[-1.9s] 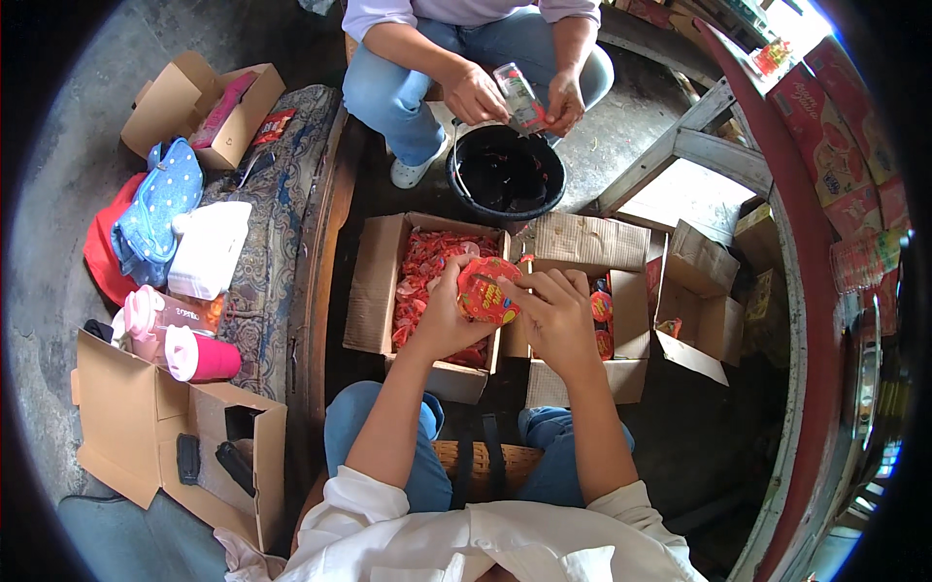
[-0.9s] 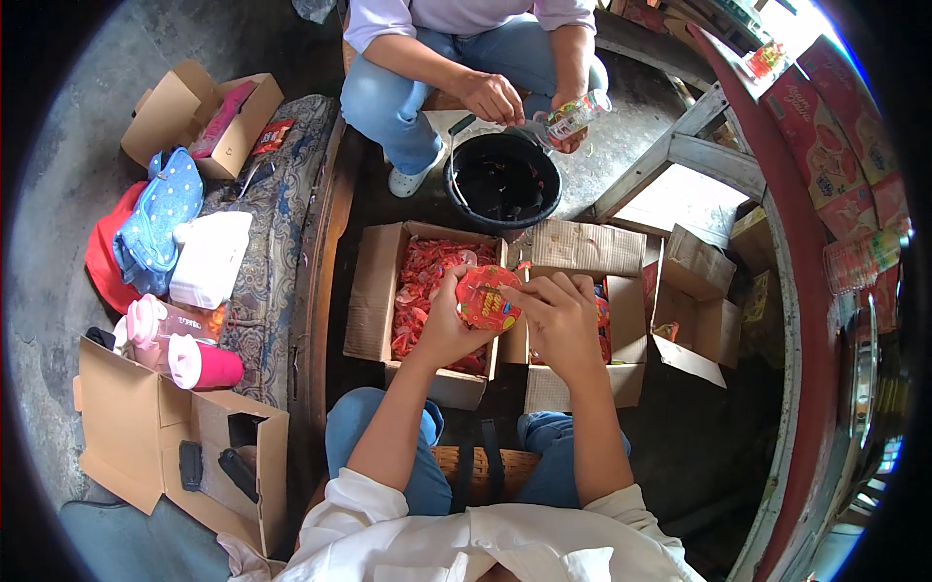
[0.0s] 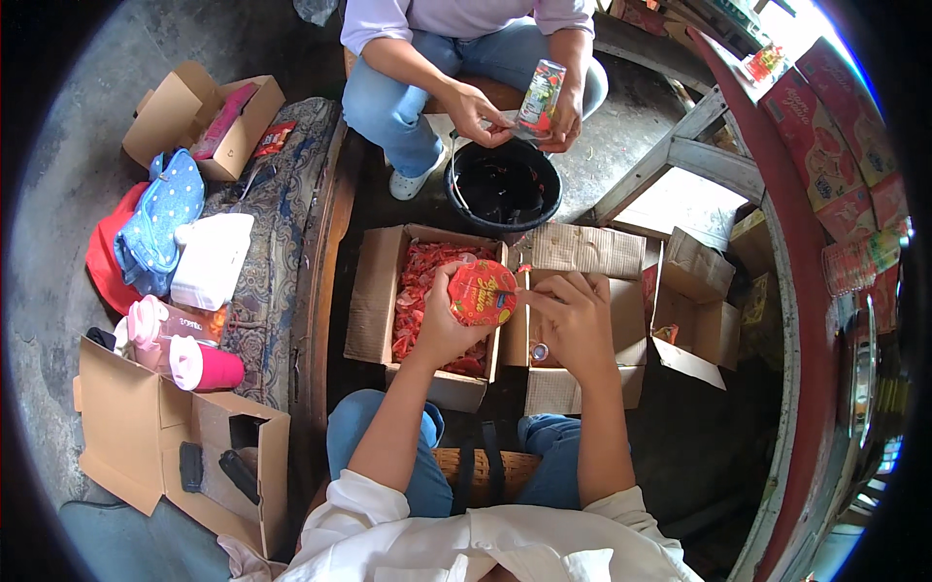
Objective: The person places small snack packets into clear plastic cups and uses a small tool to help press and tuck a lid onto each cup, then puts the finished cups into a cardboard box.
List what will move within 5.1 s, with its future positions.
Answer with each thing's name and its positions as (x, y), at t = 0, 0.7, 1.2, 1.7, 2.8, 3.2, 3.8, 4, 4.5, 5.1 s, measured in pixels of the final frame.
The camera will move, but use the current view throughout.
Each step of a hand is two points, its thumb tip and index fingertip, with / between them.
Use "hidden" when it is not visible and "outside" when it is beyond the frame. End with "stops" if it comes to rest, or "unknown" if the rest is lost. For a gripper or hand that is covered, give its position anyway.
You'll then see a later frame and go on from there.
small knife with black handle: (511, 292) (518, 277) (531, 270) (520, 301) (504, 295) (502, 294) (500, 290) (499, 289) (500, 291) (508, 298)
left hand: (506, 320)/(470, 267) (509, 315)/(460, 267) (517, 327)/(470, 281) (510, 312)/(443, 259) (514, 320)/(458, 256) (514, 319)/(457, 255) (514, 310)/(459, 255) (513, 314)/(456, 255) stops
right hand: (543, 311)/(526, 297) (515, 288)/(542, 248) (535, 280)/(558, 244) (518, 301)/(512, 283) (518, 309)/(508, 291) (518, 313)/(510, 293) (519, 301)/(509, 290) (513, 294)/(505, 286) (518, 300)/(508, 290) (506, 289)/(500, 284)

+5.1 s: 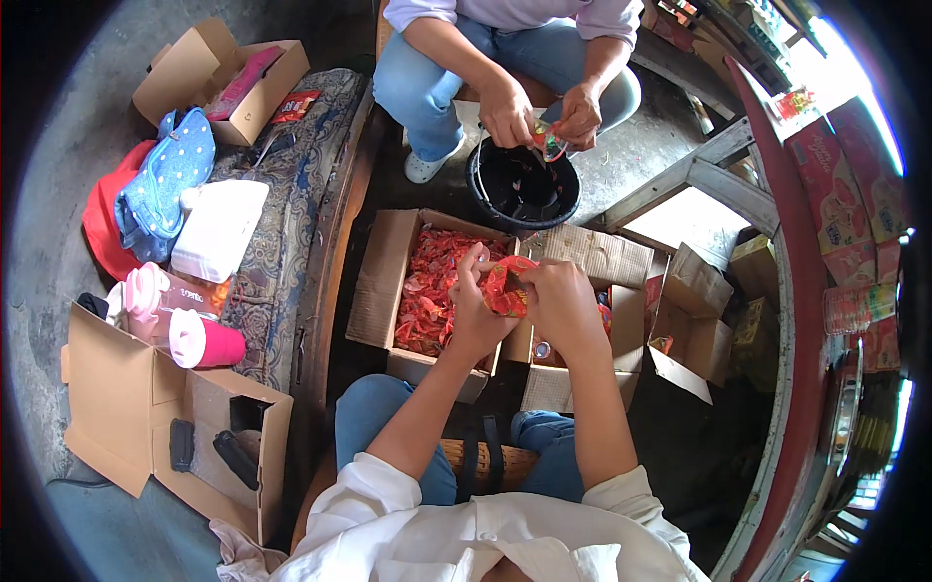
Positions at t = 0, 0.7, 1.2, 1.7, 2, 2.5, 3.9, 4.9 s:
plastic cup with red lid: (507, 287) (508, 282) (501, 277) (504, 244) (500, 206) (510, 206) stops
small knife with black handle: (535, 299) (544, 309) (601, 286) (640, 286) (659, 289) (663, 290) (672, 290) (673, 291)
left hand: (529, 305)/(479, 247) (532, 300)/(474, 242) (524, 299)/(466, 237) (523, 255)/(475, 214) (510, 214)/(476, 183) (513, 220)/(503, 192) (500, 212)/(499, 208) (497, 204)/(495, 200)
right hand: (533, 290)/(527, 283) (560, 322)/(550, 309) (602, 289)/(612, 271) (640, 291)/(651, 279) (660, 292)/(669, 282) (665, 294)/(673, 285) (673, 294)/(681, 285) (673, 295)/(679, 286)

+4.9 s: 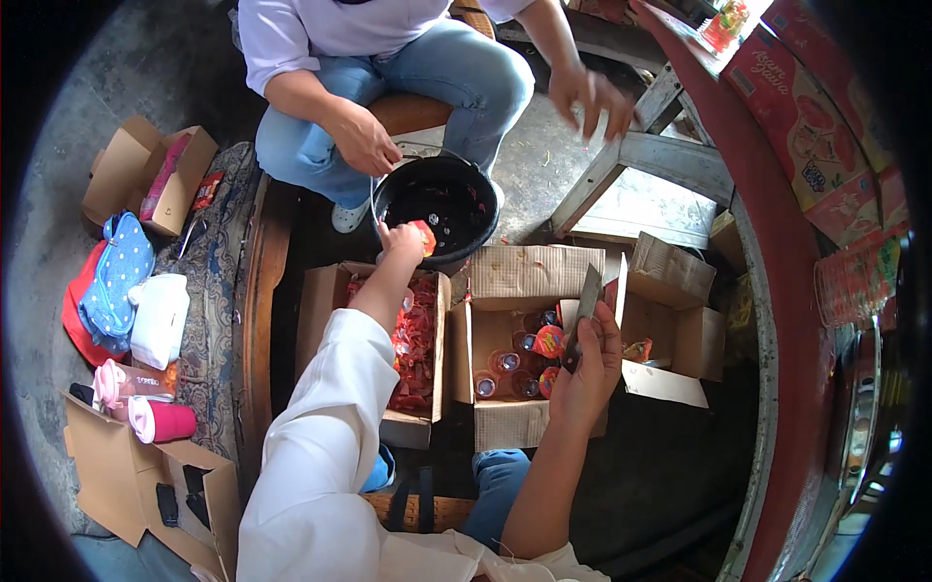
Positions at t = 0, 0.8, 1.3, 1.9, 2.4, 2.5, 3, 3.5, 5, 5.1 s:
plastic cup with red lid: (419, 239) (408, 240) (412, 240) (381, 250) (350, 346) (351, 348) (361, 326) (348, 343) stops
small knife with black handle: (582, 314) (586, 315) (590, 316) (551, 310) (440, 333) (427, 341) (403, 345) (389, 352) stops
left hand: (407, 242)/(405, 238) (414, 238)/(399, 216) (419, 251)/(400, 231) (396, 260)/(373, 239) (379, 367)/(337, 323) (385, 372)/(344, 328) (385, 358)/(349, 313) (373, 366)/(328, 321) (377, 373)/(361, 334) (379, 375)/(361, 336)
right hand: (580, 321)/(593, 304) (588, 321)/(601, 304) (591, 322)/(604, 305) (552, 317)/(571, 296) (438, 344)/(451, 319) (424, 350)/(433, 328) (402, 361)/(407, 348) (388, 367)/(393, 351) (385, 374)/(381, 357) (387, 373)/(381, 357)

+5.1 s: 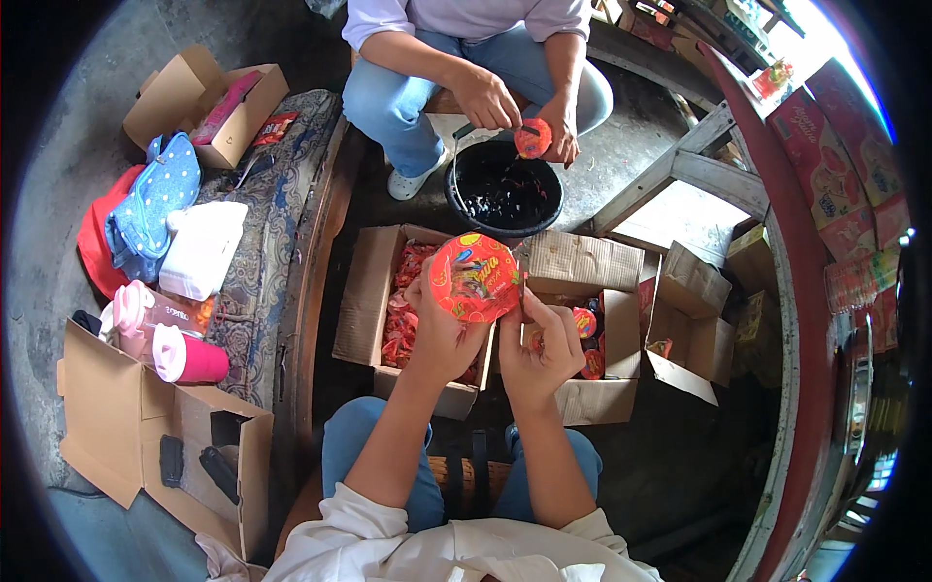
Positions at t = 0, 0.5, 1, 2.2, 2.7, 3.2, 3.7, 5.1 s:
plastic cup with red lid: (475, 279) (479, 288) (478, 293) (472, 307) (468, 305) (470, 289) (476, 298) (478, 286)
left hand: (494, 315)/(486, 273) (495, 322)/(485, 274) (493, 334)/(485, 281) (497, 338)/(491, 296) (489, 343)/(481, 293) (501, 320)/(491, 281) (499, 333)/(495, 290) (501, 321)/(494, 290)

